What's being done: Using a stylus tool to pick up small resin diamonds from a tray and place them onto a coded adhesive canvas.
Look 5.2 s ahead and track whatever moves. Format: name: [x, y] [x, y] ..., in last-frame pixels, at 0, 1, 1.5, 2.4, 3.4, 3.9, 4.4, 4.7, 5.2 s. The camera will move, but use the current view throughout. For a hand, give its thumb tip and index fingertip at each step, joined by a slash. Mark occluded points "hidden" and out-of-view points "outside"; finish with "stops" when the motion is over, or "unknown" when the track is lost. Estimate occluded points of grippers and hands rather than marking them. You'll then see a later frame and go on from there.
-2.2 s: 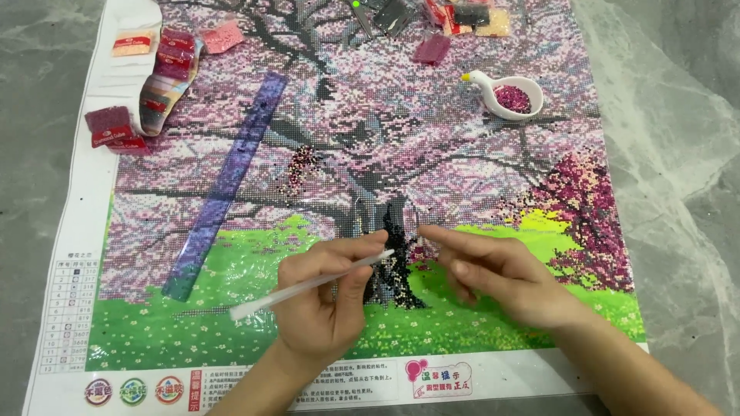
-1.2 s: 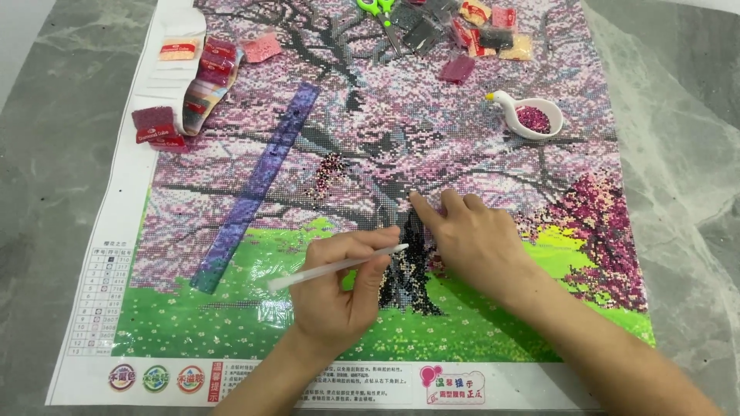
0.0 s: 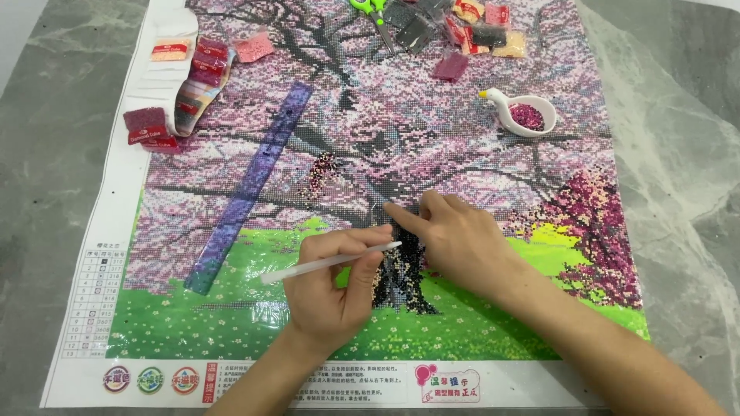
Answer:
translucent white stylus pen: [331, 261] [326, 207] [333, 225] [334, 228] [344, 234] [347, 234] [338, 228] [343, 232] [347, 237]
left hand: [374, 254]/[363, 246] [351, 212]/[346, 210] [358, 240]/[351, 234] [362, 239]/[354, 234] [369, 246]/[359, 239] [371, 246]/[361, 240] [367, 239]/[358, 238] [369, 243]/[359, 240] [371, 248]/[359, 242]
right hand: [432, 244]/[389, 205] [412, 223]/[379, 212] [408, 240]/[390, 241] [397, 250]/[386, 250] [396, 251]/[388, 251] [396, 248]/[388, 251] [400, 243]/[395, 248] [402, 240]/[391, 245] [398, 244]/[387, 248]

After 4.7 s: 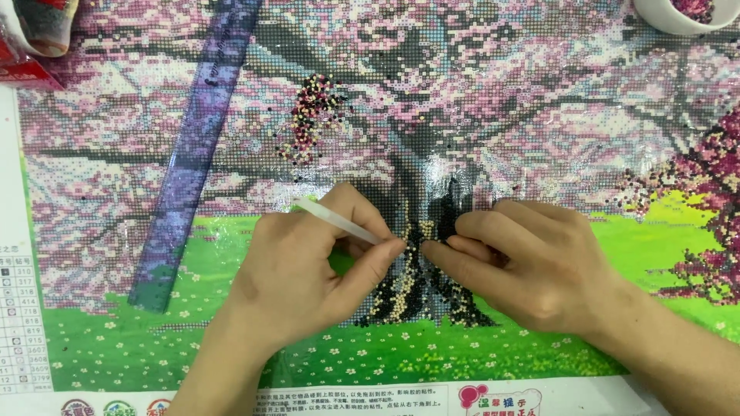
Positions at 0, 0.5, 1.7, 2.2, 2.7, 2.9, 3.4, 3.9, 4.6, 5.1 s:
translucent white stylus pen: [353, 228] [359, 230] [354, 223] [359, 224] [356, 223] [345, 217] [341, 214] [343, 214] [343, 215] [356, 302]
left hand: [396, 246]/[379, 238] [399, 248]/[379, 238] [396, 244]/[375, 234] [400, 245]/[380, 233] [398, 244]/[379, 236] [393, 237]/[375, 234] [392, 236]/[372, 232] [393, 236]/[374, 233] [393, 238]/[373, 236] [437, 321]/[419, 299]
right hand: [452, 242]/[432, 244] [446, 250]/[425, 250] [435, 255]/[415, 254] [445, 250]/[427, 250] [444, 250]/[429, 252] [438, 252]/[422, 252] [437, 253]/[415, 252] [436, 251]/[414, 252] [436, 250]/[414, 247] [461, 314]/[440, 217]

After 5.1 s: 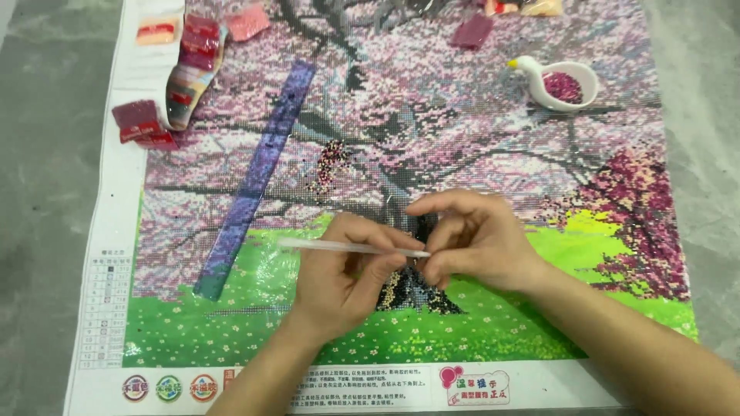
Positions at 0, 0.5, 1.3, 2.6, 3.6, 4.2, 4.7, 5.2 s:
translucent white stylus pen: [353, 247] [359, 248] [358, 258] [369, 254] [369, 249] [332, 223] [343, 230] [429, 267]
left hand: [399, 257]/[389, 248] [402, 272]/[392, 260] [404, 275]/[394, 264] [407, 268]/[401, 261] [404, 257]/[395, 250] [369, 231]/[361, 222] [382, 239]/[377, 233] [451, 277]/[455, 271]
right hand: [423, 275]/[408, 213] [429, 278]/[408, 223] [431, 267]/[413, 215] [432, 272]/[411, 216] [431, 266]/[413, 212] [569, 106]/[579, 71] [602, 122]/[619, 104] outside

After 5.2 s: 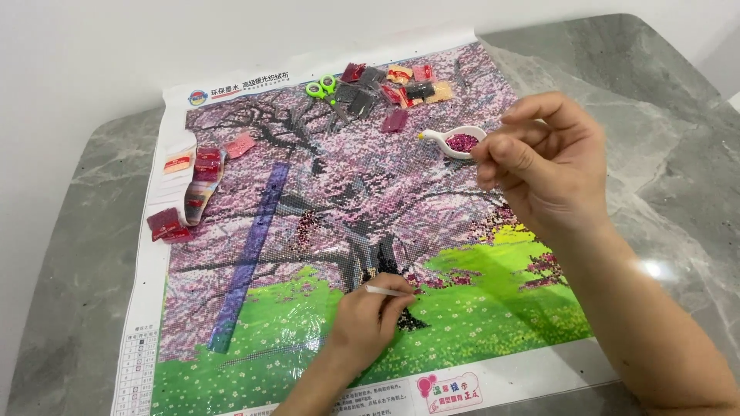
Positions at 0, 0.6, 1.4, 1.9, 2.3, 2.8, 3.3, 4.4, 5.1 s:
translucent white stylus pen: [390, 292] [392, 289] [402, 281] [405, 279] [407, 279] [407, 279] [407, 278] [384, 284] [378, 295]
left hand: [408, 297]/[411, 292] [410, 296]/[413, 290] [416, 293]/[419, 277] [417, 293]/[420, 275] [418, 294]/[421, 276] [417, 294]/[421, 276] [418, 295]/[421, 278] [404, 294]/[407, 285] [411, 300]/[395, 291]
right hand: [495, 143]/[505, 124] [491, 143]/[498, 126] [490, 144]/[493, 129] [490, 145]/[491, 128] [487, 146]/[487, 130] [484, 148]/[486, 132] [484, 148]/[487, 133] [462, 262]/[445, 253] [455, 316]/[435, 285]

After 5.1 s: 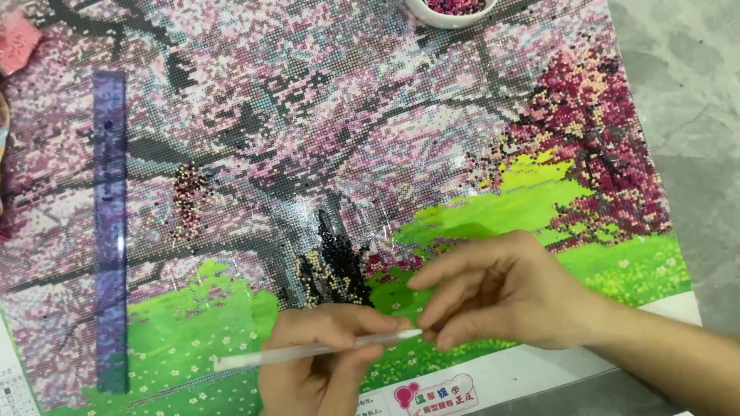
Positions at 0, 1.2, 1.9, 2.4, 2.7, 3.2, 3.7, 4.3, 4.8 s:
translucent white stylus pen: [318, 349] [328, 355] [315, 344] [327, 362] [344, 343] [345, 335] [348, 334] [328, 311] [220, 307]
left hand: [375, 342]/[346, 338] [379, 379]/[355, 362] [349, 367]/[329, 342] [367, 334]/[372, 331] [371, 325]/[376, 322] [373, 322]/[376, 317] [371, 320]/[377, 315] [365, 319]/[360, 304] [299, 299]/[269, 291]
right hand: [446, 345]/[413, 288] [451, 319]/[436, 285] [460, 364]/[427, 288] [438, 302]/[430, 294] [414, 311]/[409, 303] [419, 303]/[394, 297] [421, 302]/[395, 298] [451, 270]/[418, 271] [459, 253]/[449, 256]

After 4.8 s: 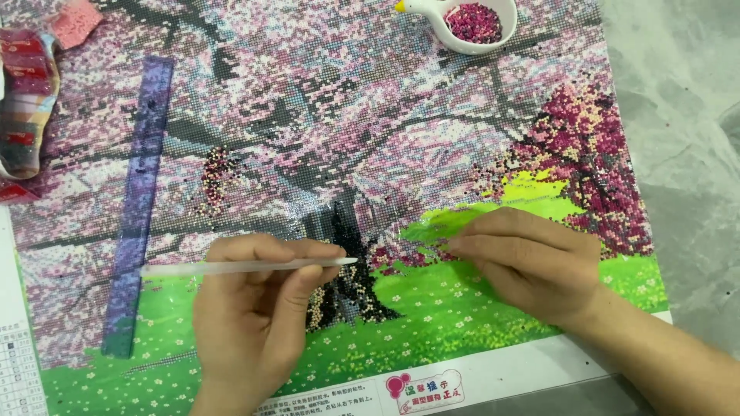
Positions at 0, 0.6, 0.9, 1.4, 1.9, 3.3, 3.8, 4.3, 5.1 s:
translucent white stylus pen: [249, 267] [312, 237] [310, 235] [346, 252] [346, 249] [368, 317] [443, 389] [456, 370] [450, 366]
left hand: [317, 270]/[293, 258] [354, 250]/[348, 232] [355, 248]/[346, 230] [372, 255]/[374, 237] [370, 253]/[375, 236] [420, 340]/[409, 321] [490, 385]/[501, 397] [492, 381]/[503, 381] [484, 379]/[492, 376]
right hand: [463, 245]/[455, 246] [451, 258]/[445, 254] [447, 260]/[442, 255] [443, 263]/[421, 256] [447, 260]/[421, 253] [463, 321]/[452, 260] [704, 295]/[718, 299] [686, 395]/[616, 371] [607, 382]/[564, 360]

